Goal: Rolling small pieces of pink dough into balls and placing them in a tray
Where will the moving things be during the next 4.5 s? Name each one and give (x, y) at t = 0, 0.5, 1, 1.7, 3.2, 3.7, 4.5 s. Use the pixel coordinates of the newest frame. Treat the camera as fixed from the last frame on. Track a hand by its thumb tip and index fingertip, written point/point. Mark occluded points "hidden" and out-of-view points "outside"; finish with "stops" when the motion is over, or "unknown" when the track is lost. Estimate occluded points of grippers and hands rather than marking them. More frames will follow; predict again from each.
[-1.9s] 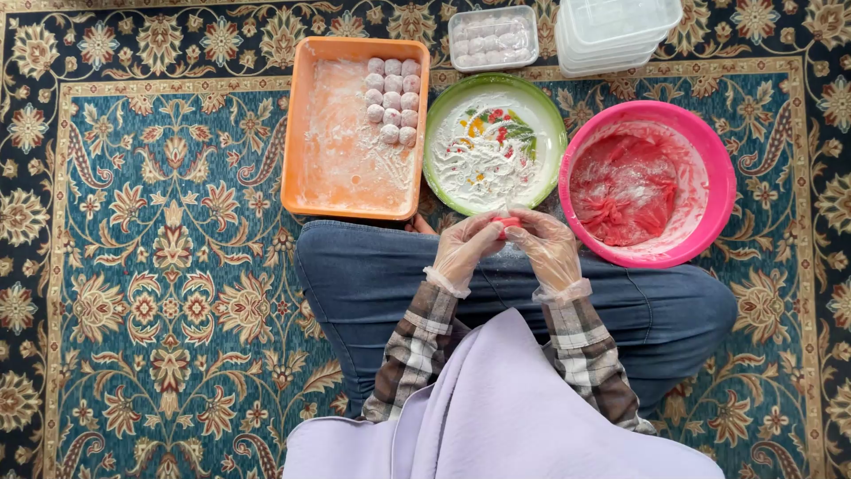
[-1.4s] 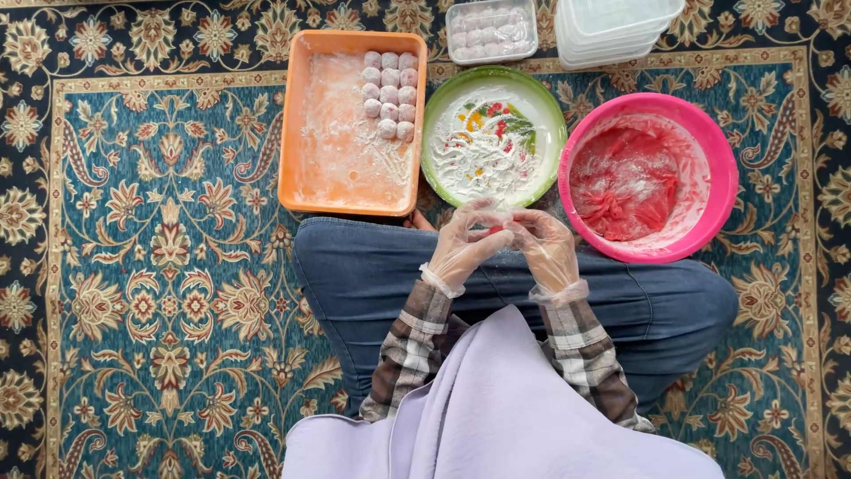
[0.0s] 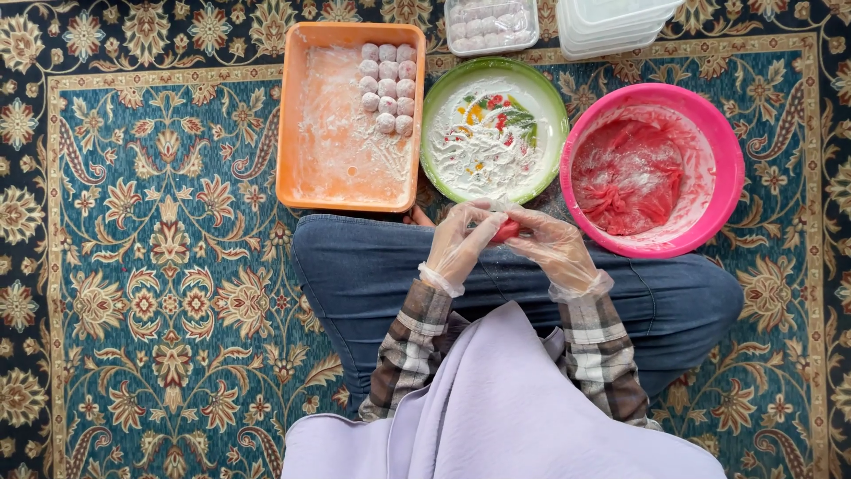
small piece of pink dough: (507, 230) (512, 222) (522, 216) (500, 201) (497, 194) (503, 220) (518, 210)
left hand: (500, 219)/(497, 220) (500, 218)/(495, 214) (488, 211)/(481, 209) (502, 205)/(499, 190) (500, 207)/(493, 189) (507, 220)/(500, 202) (492, 208)/(486, 201)
right hand: (502, 243)/(504, 210) (520, 227)/(526, 210) (552, 217)/(558, 199) (515, 221)/(529, 181) (506, 233)/(507, 192) (495, 228)/(500, 207) (540, 211)/(548, 194)

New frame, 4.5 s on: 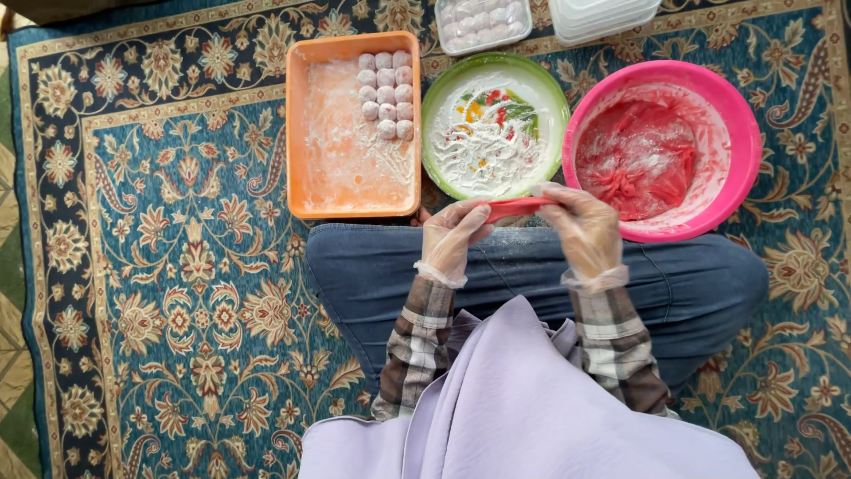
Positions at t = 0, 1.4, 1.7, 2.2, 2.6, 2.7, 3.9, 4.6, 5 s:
small piece of pink dough: (513, 208) (491, 212) (499, 207) (504, 187) (473, 182) (481, 188) (505, 193) (483, 188) (492, 199)
left hand: (488, 207)/(482, 201) (490, 213)/(490, 202) (480, 208)/(478, 201) (480, 193)/(480, 186) (480, 189)/(476, 176) (481, 190)/(476, 176) (465, 195)/(457, 193) (478, 189)/(476, 179) (493, 205)/(489, 192)
right hand: (534, 207)/(540, 190) (489, 219)/(488, 199) (521, 211)/(522, 196) (532, 184)/(533, 164) (498, 207)/(492, 160) (496, 199)/(512, 153) (539, 185)/(547, 173) (499, 213)/(510, 167) (487, 206)/(493, 185)

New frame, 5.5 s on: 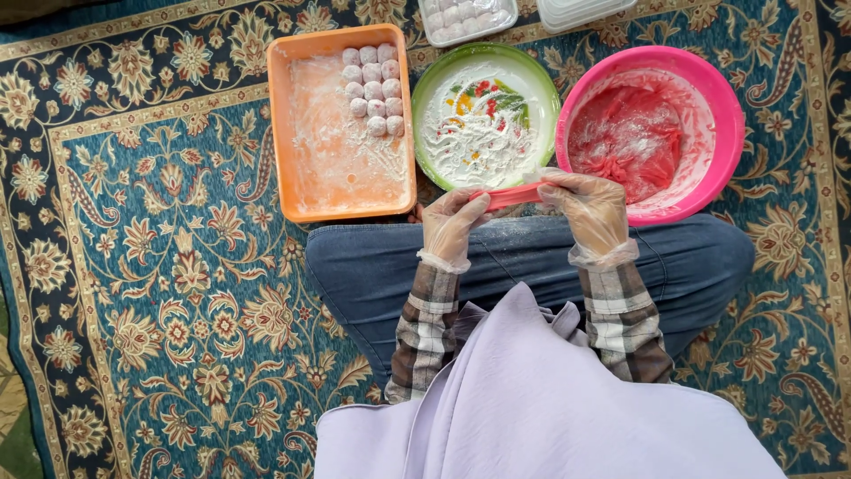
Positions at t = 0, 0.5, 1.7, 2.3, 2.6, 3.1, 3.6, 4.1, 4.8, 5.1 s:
small piece of pink dough: (511, 196) (513, 187) (509, 203) (520, 200) (507, 182) (504, 200) (512, 208) (524, 206) (496, 192) (504, 207)
left hand: (487, 197)/(481, 190) (476, 190)/(469, 186) (495, 200)/(489, 195) (475, 200)/(469, 197) (488, 188)/(491, 179) (495, 197)/(498, 190) (500, 209)/(495, 203) (490, 208)/(483, 203) (495, 196)/(494, 187) (513, 210)/(505, 200)
right hand: (533, 194)/(539, 177) (551, 179)/(556, 165) (524, 206)/(527, 188) (559, 199)/(565, 178) (531, 213)/(519, 168) (513, 208)/(525, 165) (528, 211)/(529, 193) (561, 204)/(565, 186) (517, 207)/(515, 172) (507, 215)/(511, 193)

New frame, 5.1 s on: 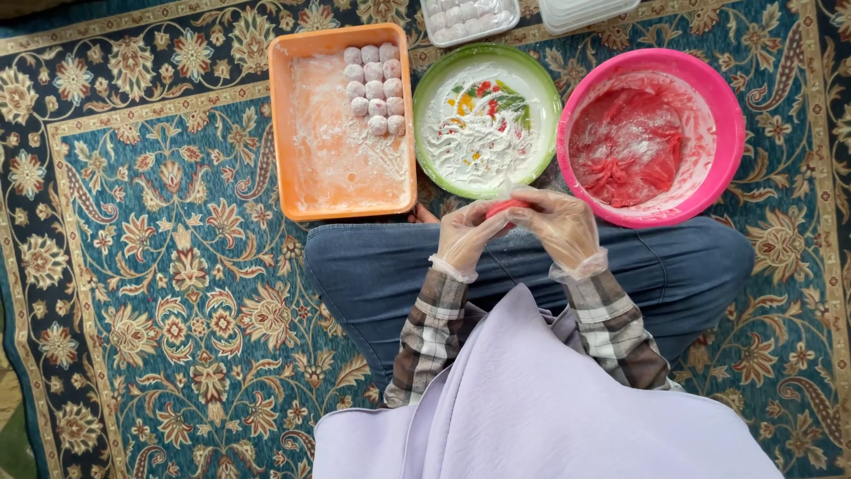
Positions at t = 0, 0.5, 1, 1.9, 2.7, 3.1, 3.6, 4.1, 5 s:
small piece of pink dough: (505, 208) (522, 205) (509, 190) hidden hidden (541, 192) (523, 209) (504, 227) hidden
left hand: (515, 211)/(507, 201) (506, 212)/(498, 203) (492, 191)/(505, 182) (499, 191)/(515, 199) (472, 237)/(500, 194) (486, 213)/(524, 180) (481, 275)/(492, 194) (517, 217)/(523, 172) (458, 197)/(496, 171)
right hand: (509, 215)/(513, 193) (547, 201)/(553, 184) (531, 207)/(523, 173) (483, 225)/(495, 186) (505, 226)/(519, 179) (519, 198)/(533, 134) (495, 276)/(503, 197) (494, 280)/(511, 196) (472, 305)/(484, 221)

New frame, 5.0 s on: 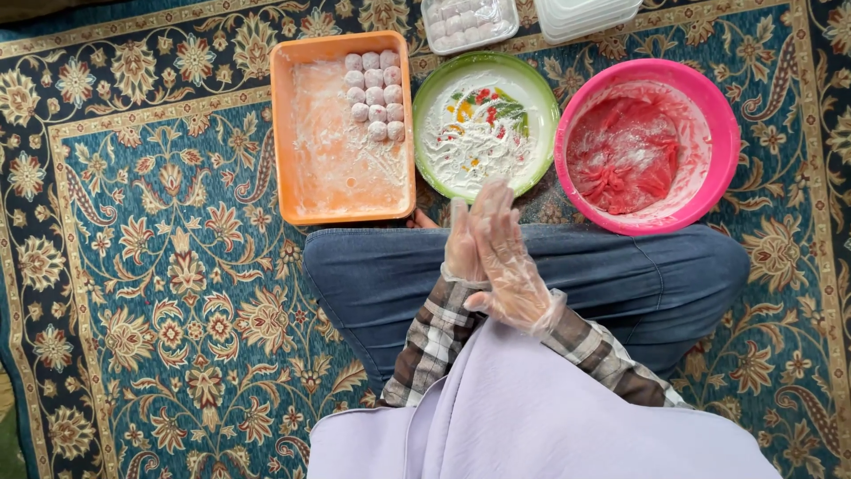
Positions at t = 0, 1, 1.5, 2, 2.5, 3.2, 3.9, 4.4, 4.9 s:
small piece of pink dough: hidden hidden (487, 235) (489, 230) (491, 234) (493, 238) (494, 225) (482, 229) (470, 233)
left hand: (455, 203)/(493, 178) (450, 210)/(491, 185) (437, 204)/(478, 175) (464, 251)/(493, 199) (436, 211)/(484, 183) (433, 224)/(468, 185) (440, 212)/(488, 182) (452, 226)/(473, 193) (449, 207)/(478, 183)
right hand: (468, 309)/(480, 226) (461, 297)/(473, 212) (480, 295)/(497, 212) (478, 258)/(480, 174) (474, 329)/(478, 243) (488, 294)/(502, 214) (476, 259)/(494, 181) (451, 313)/(455, 222) (481, 295)/(474, 214)

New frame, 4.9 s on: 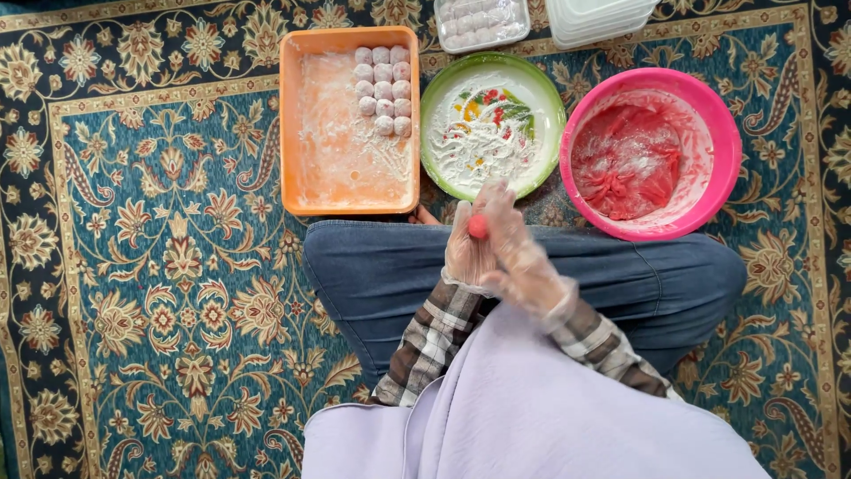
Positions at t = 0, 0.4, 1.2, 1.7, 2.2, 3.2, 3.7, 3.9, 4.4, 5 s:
small piece of pink dough: (477, 226) hidden hidden (508, 217) (527, 185) (502, 158) stops
left hand: (459, 198)/(490, 175) (453, 204)/(479, 180) (451, 213)/(493, 178) (485, 216)/(501, 188) (409, 185)/(437, 169) (467, 193)/(452, 178) (513, 186)/(492, 159) (495, 168)/(492, 167) (501, 138)/(484, 131) (507, 156)/(507, 149)
right hand: (492, 282)/(489, 202) (458, 286)/(472, 202) (459, 315)/(470, 232) (506, 236)/(520, 190) (543, 184)/(529, 178) (529, 191)/(527, 179) (544, 181)/(542, 172) stops

